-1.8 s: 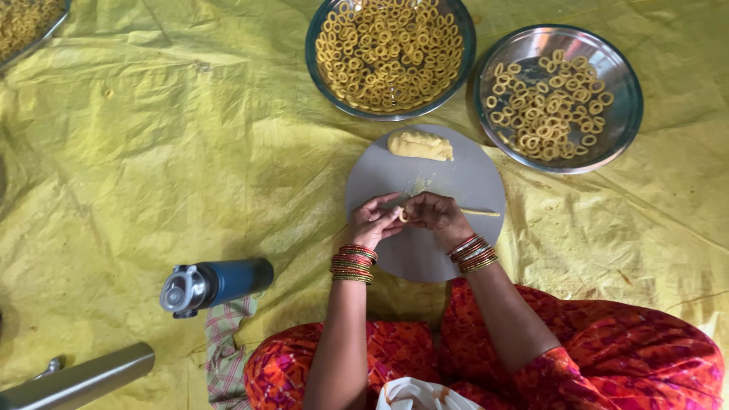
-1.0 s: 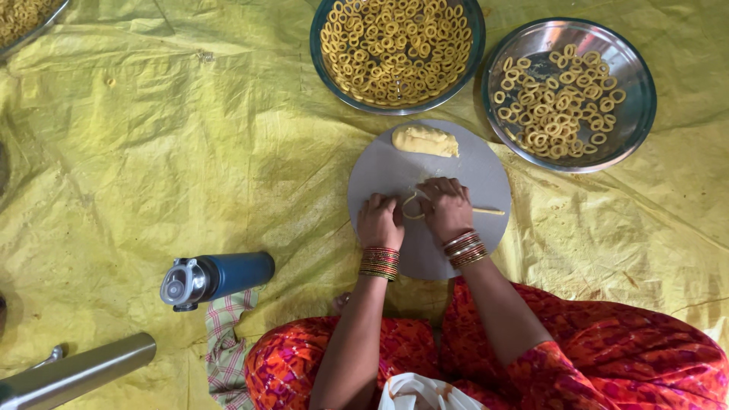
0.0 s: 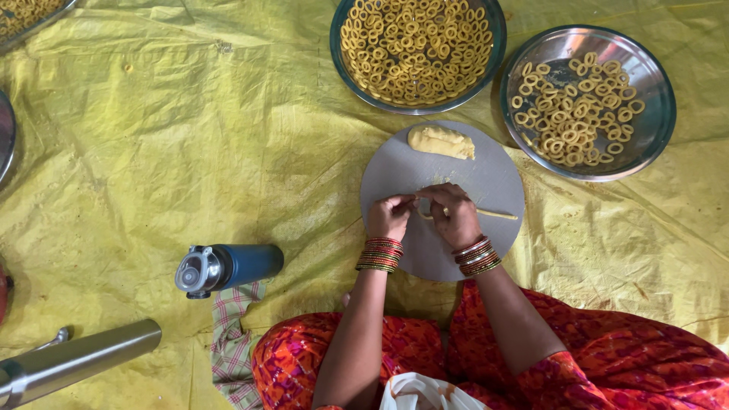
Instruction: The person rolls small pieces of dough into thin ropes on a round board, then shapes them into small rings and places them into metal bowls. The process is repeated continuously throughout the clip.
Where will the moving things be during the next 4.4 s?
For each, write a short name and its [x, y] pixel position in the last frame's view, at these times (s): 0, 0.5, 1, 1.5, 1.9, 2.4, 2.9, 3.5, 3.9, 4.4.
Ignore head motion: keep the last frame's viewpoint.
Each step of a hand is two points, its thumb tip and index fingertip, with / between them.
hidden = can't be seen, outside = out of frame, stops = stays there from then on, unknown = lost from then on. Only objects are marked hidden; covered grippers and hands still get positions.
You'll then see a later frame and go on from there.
left hand: [415, 202]/[414, 199] [414, 200]/[414, 195] [412, 193]/[412, 193] [409, 194]/[411, 192] [412, 199]/[408, 199] [406, 193]/[404, 193] [406, 193]/[407, 193] [404, 194]/[405, 187] [411, 201]/[413, 196] [417, 207]/[416, 191]
right hand: [437, 205]/[422, 192] [441, 202]/[426, 181] [427, 209]/[431, 193] [461, 183]/[461, 154] [448, 178]/[475, 146] [429, 209]/[426, 194] [433, 203]/[436, 191] [428, 209]/[427, 198] [421, 211]/[417, 201] [425, 210]/[423, 202]

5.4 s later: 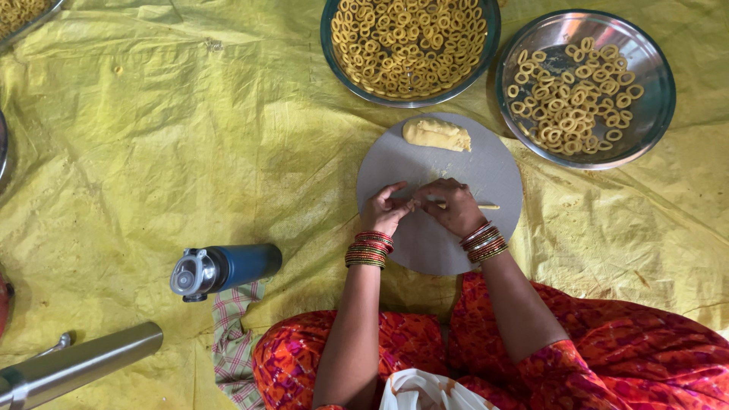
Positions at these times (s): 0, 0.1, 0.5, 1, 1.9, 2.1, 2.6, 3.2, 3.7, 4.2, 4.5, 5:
small dough ring: hidden hidden hidden hidden hidden hidden hidden hidden [417, 200] [413, 199] [413, 199] [520, 118]
left hand: [412, 203]/[405, 184] [412, 203]/[406, 184] [412, 203]/[406, 186] [411, 203]/[406, 187] [414, 205]/[410, 190] [415, 205]/[413, 191] [417, 197]/[415, 191] [417, 199]/[413, 182] [409, 188]/[409, 171] stops
right hand: [421, 205]/[419, 193] [422, 205]/[421, 196] [424, 198]/[423, 186] [424, 199]/[424, 188] [438, 189]/[439, 179] [439, 190]/[437, 175] [440, 189]/[436, 176] [438, 190]/[435, 173] [432, 189]/[418, 190] [426, 191]/[414, 195] [425, 195]/[415, 196] [518, 144]/[514, 128]

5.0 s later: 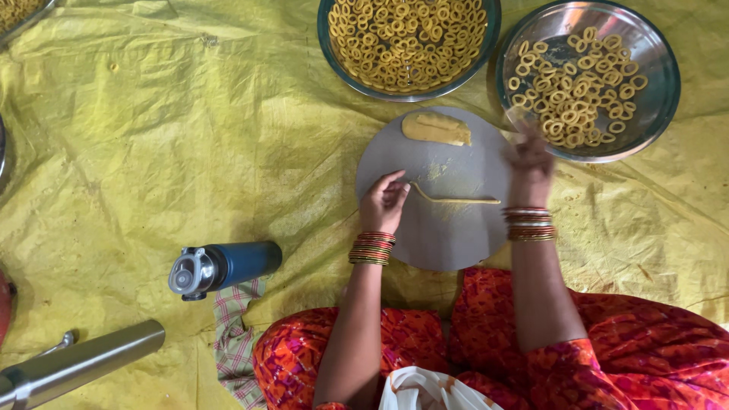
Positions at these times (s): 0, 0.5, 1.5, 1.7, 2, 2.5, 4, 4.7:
left hand: [407, 188]/[402, 173] [393, 194]/[395, 179] [402, 194]/[405, 189] [398, 188]/[402, 184] [400, 187]/[405, 184] [411, 199]/[410, 181] [417, 201]/[412, 186] [408, 191]/[410, 179]
right hand: [515, 141]/[510, 124] [422, 202]/[423, 189] [430, 199]/[426, 178] [432, 204]/[430, 192] [429, 204]/[425, 194] [422, 209]/[418, 197] [444, 188]/[431, 172] [436, 194]/[428, 192]

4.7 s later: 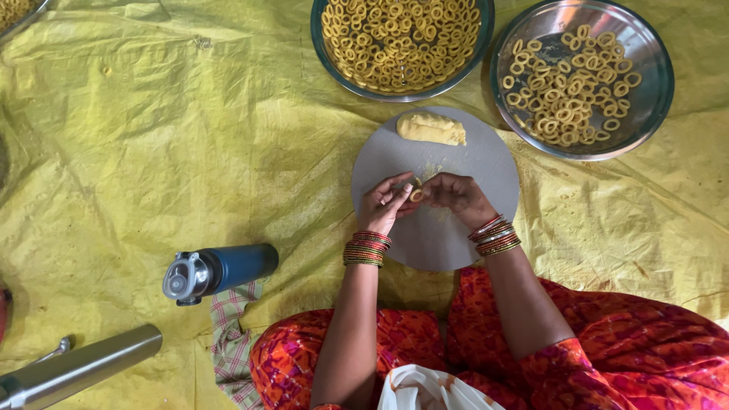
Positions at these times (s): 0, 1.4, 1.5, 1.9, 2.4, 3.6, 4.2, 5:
thin dough rope: hidden [451, 192] [448, 199] [459, 197] [449, 216] [464, 190] [468, 186] [472, 176]
left hand: [407, 190]/[408, 177] [402, 213]/[386, 182] [406, 212]/[390, 188] [363, 237]/[344, 206] [376, 223]/[367, 206] [373, 223]/[364, 207] stops
right hand: [434, 193]/[426, 191] [421, 199]/[460, 160] [421, 214]/[452, 171] [433, 208]/[472, 168] [427, 244]/[460, 199] [455, 216]/[491, 171] [460, 209]/[498, 164] [452, 207]/[487, 160]

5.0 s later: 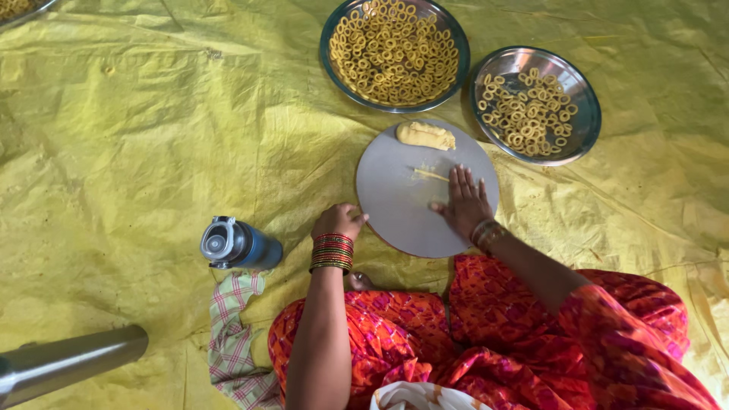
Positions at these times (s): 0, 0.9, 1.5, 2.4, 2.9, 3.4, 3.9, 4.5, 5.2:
thin dough rope: [444, 179] [439, 195] [435, 191] [440, 190] [438, 186] [433, 183] [429, 180] [425, 183] [422, 193]
right hand: [431, 203]/[453, 169] [418, 244]/[434, 201] [403, 218]/[424, 183] [392, 200]/[417, 167] [387, 202]/[412, 167] [382, 194]/[406, 159] [378, 189]/[400, 153] [375, 201]/[393, 162] [372, 206]/[385, 168]

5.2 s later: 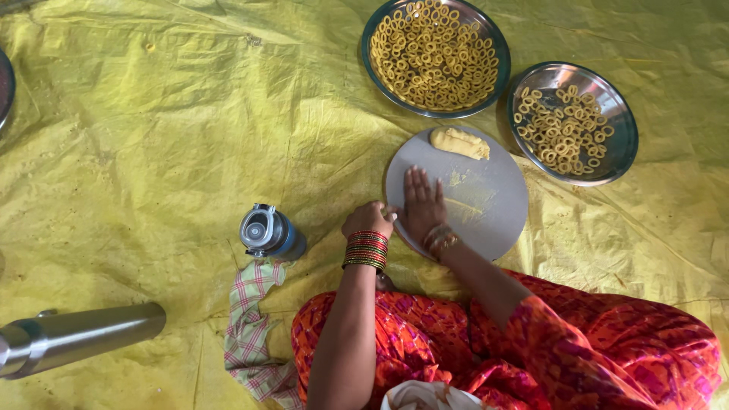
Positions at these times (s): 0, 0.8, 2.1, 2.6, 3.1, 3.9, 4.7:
thin dough rope: [444, 198] [443, 201] [451, 195] [448, 196] [446, 195] [435, 216] [440, 216]
left hand: [393, 215]/[380, 210] [396, 217]/[381, 211] [392, 219]/[375, 212] [390, 220]/[372, 211] [390, 220]/[370, 212] [383, 221]/[367, 214] [400, 210]/[402, 196]
right hand: [393, 206]/[410, 169] [395, 217]/[416, 179] [421, 196]/[452, 167] [417, 200]/[449, 169] [416, 199]/[450, 170] [405, 247]/[427, 207] [446, 213]/[450, 192]

